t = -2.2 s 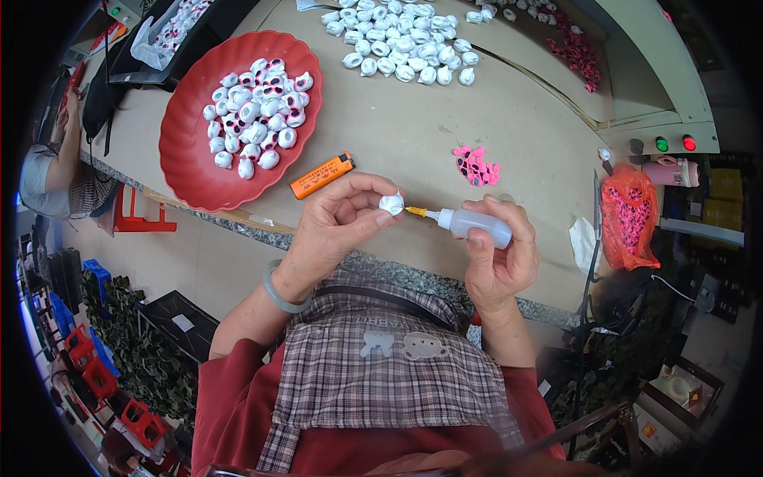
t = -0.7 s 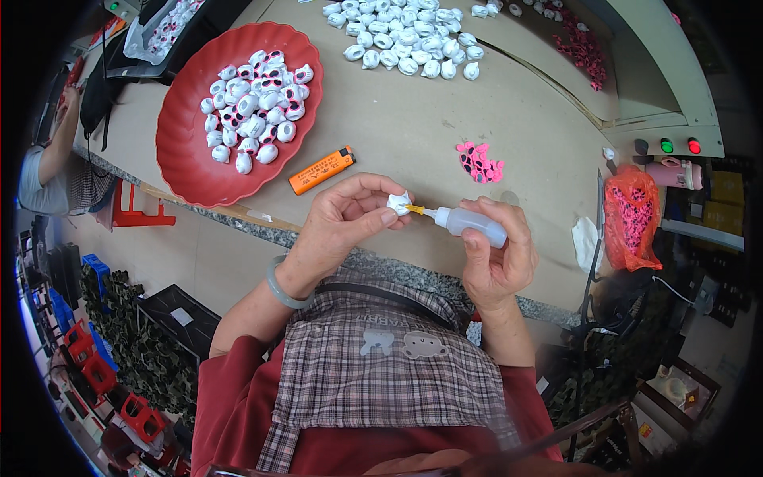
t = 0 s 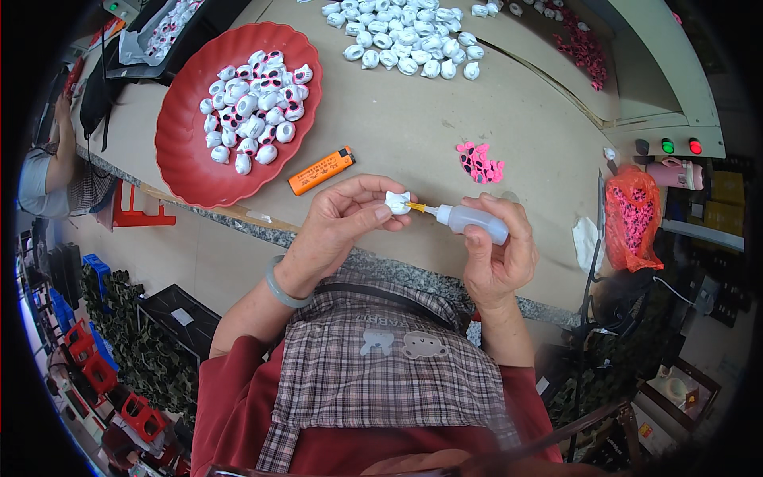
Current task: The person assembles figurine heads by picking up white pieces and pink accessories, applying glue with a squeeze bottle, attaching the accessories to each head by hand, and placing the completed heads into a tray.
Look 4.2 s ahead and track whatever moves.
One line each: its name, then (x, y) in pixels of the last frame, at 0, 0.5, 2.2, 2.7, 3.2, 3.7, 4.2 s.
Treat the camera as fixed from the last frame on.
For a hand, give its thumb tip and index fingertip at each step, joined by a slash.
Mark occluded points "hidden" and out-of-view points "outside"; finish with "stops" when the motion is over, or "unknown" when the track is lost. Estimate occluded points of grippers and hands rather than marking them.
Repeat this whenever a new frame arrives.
clear glue bottle with yellow nozzle: (472, 222) (476, 224) (513, 190) (504, 193) (479, 182) (487, 190) (496, 198)
right hand: (456, 226)/(484, 197) (464, 226)/(489, 200) (499, 186)/(503, 177) (491, 193)/(485, 176) (476, 186)/(476, 175) (473, 188)/(481, 182) (466, 194)/(473, 192)

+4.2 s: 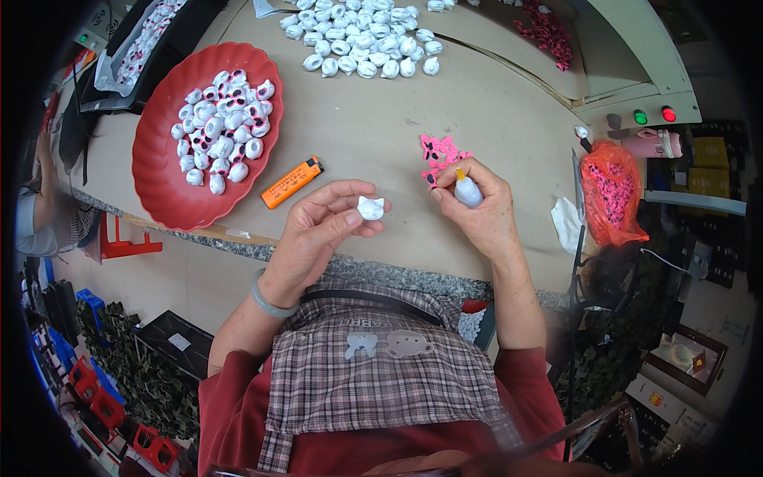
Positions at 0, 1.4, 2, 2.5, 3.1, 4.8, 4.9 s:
clear glue bottle with yellow nozzle: (467, 190) (442, 215) (434, 219) (426, 220) (435, 217) (440, 215) (441, 214)
white figurine head: (371, 207) (386, 220) (383, 217) (377, 217) (374, 213) (369, 202) (366, 197)
tiny pink sunglasses: (430, 179) (391, 227) (386, 225) (383, 223) (378, 220) (369, 211) (366, 204)
left hand: (358, 212)/(373, 191) (378, 228)/(390, 208) (381, 229)/(387, 206) unknown
right hand: (437, 189)/(443, 186) (400, 223)/(418, 215) (391, 224)/(413, 212) (385, 221)/(406, 212) (394, 217)/(402, 200) (402, 218)/(403, 200) (405, 213)/(403, 197)

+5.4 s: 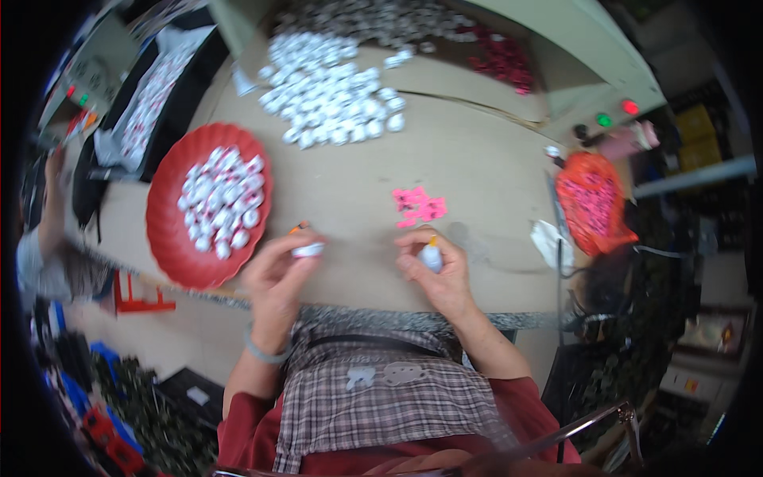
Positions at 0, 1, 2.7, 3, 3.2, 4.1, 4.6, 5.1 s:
clear glue bottle with yellow nozzle: (430, 255) (488, 210) (424, 266) stops
white figurine head: (396, 123) hidden (352, 262) stops
left hand: (309, 259)/(307, 236) (389, 135)/(399, 123) (351, 271)/(354, 250) (350, 267)/(353, 246) (350, 266)/(353, 245) (349, 265)/(356, 244) stops
right hand: (401, 258)/(401, 243) (479, 212)/(483, 196) (414, 272)/(431, 234) (410, 268)/(427, 230) (407, 271)/(424, 230) (409, 271)/(429, 230) stops

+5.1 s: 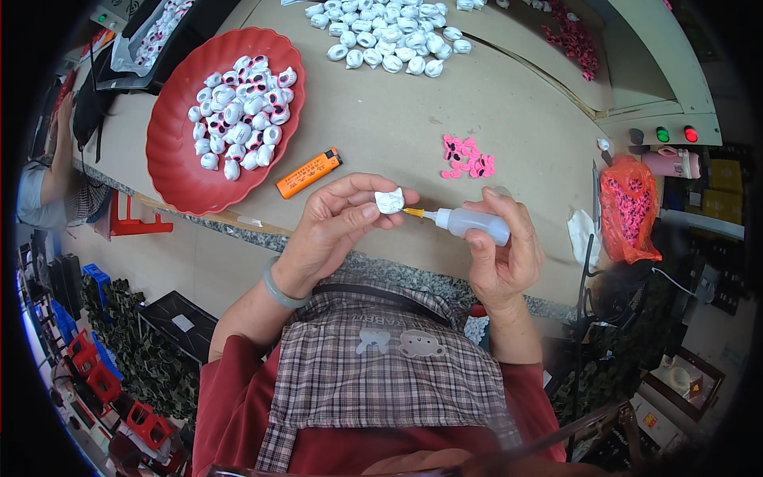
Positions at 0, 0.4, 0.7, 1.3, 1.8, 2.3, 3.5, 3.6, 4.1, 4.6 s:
clear glue bottle with yellow nozzle: (473, 224) (473, 220) (509, 182) (451, 183) (483, 215) (462, 222) (466, 214) (457, 223) (432, 223) (499, 196)
white figurine head: (390, 200) (392, 203) (384, 201) (371, 200) (399, 207) (407, 217) (397, 212) (400, 214) (384, 214) (255, 118)
tiny pink sunglasses: (449, 174) (449, 174) (449, 174) (439, 197) (429, 216) (412, 226) (406, 221) (409, 223) hidden hidden
left hand: (377, 206)/(393, 185) (379, 208)/(396, 187) (369, 207)/(388, 184) (354, 208)/(374, 182) (386, 212)/(401, 189) (398, 223)/(412, 203) (393, 223)/(402, 196) (394, 226)/(403, 200) (382, 229)/(388, 203) (257, 136)/(260, 110)
right hand: (460, 228)/(488, 189) (463, 222)/(485, 186) (491, 188)/(511, 168) (449, 182)/(453, 169) (441, 219)/(441, 211) (422, 229)/(430, 223) (425, 215)/(433, 204) (416, 220)/(425, 205) (392, 223)/(398, 208) (460, 187)/(464, 172)

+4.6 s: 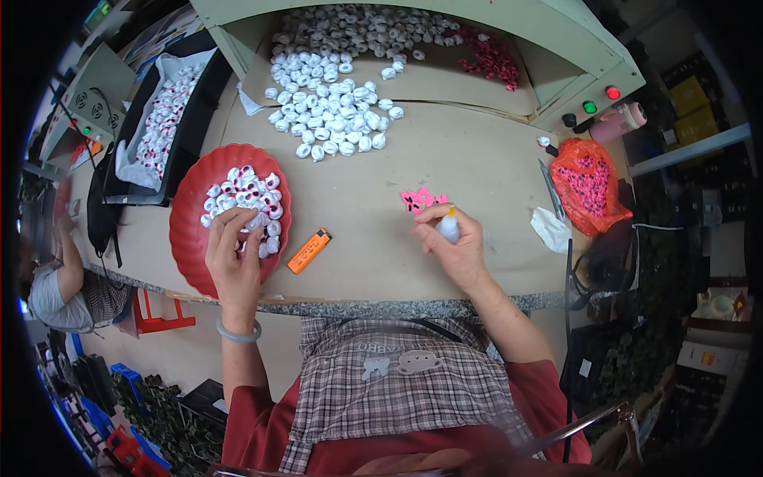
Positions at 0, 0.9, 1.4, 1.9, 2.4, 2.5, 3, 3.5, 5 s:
clear glue bottle with yellow nozzle: (448, 227) (481, 201) (485, 205) (505, 204) (541, 223) (546, 229) (445, 250) (462, 228) (526, 200)
white figurine head: (254, 221) (249, 219) (291, 230) (352, 237) (389, 245) (406, 248) (404, 253) (411, 254) hidden
tiny pink sunglasses: hidden (251, 218) (287, 228) (354, 230) (397, 239) (413, 244) (407, 249) (414, 254) hidden
crumpled white tissue: (551, 229) (551, 229) (551, 229) (551, 229) (537, 228) (532, 229) (412, 262) (429, 242) (504, 207)
left hand: (258, 233)/(256, 215) (238, 204)/(248, 193) (269, 219)/(292, 208) (341, 240)/(348, 211) (387, 256)/(395, 228) (399, 254)/(408, 228) (406, 265)/(413, 240) (407, 260)/(412, 235) (364, 158)/(373, 141)
right hand: (416, 230)/(415, 218) (456, 198)/(455, 194) (460, 201)/(460, 195) (483, 196)/(482, 182) (549, 228)/(545, 215) (538, 228)/(536, 219) (416, 253)/(424, 244) (430, 231)/(436, 232) (507, 198)/(517, 188)

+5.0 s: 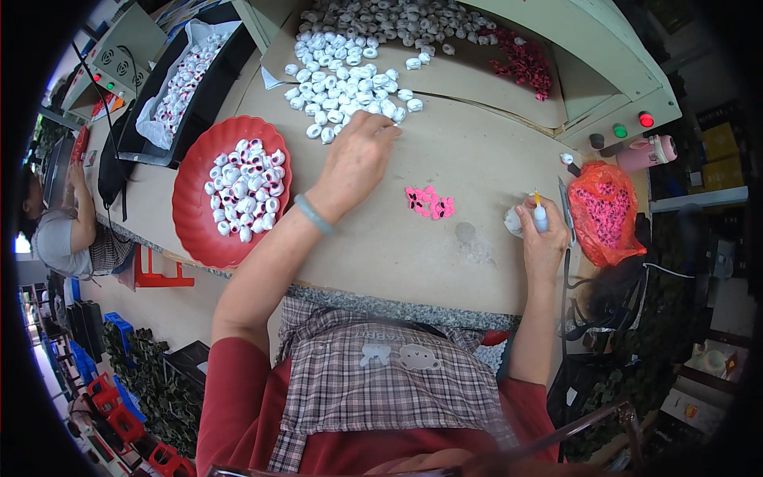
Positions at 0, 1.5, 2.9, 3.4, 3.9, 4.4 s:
clear glue bottle with yellow nozzle: (540, 217) (453, 245) (441, 255) stops
left hand: (379, 147)/(391, 131) (371, 253)/(380, 227) stops
right hand: (520, 211)/(532, 203) (446, 247)/(462, 212) (428, 259)/(451, 225) stops

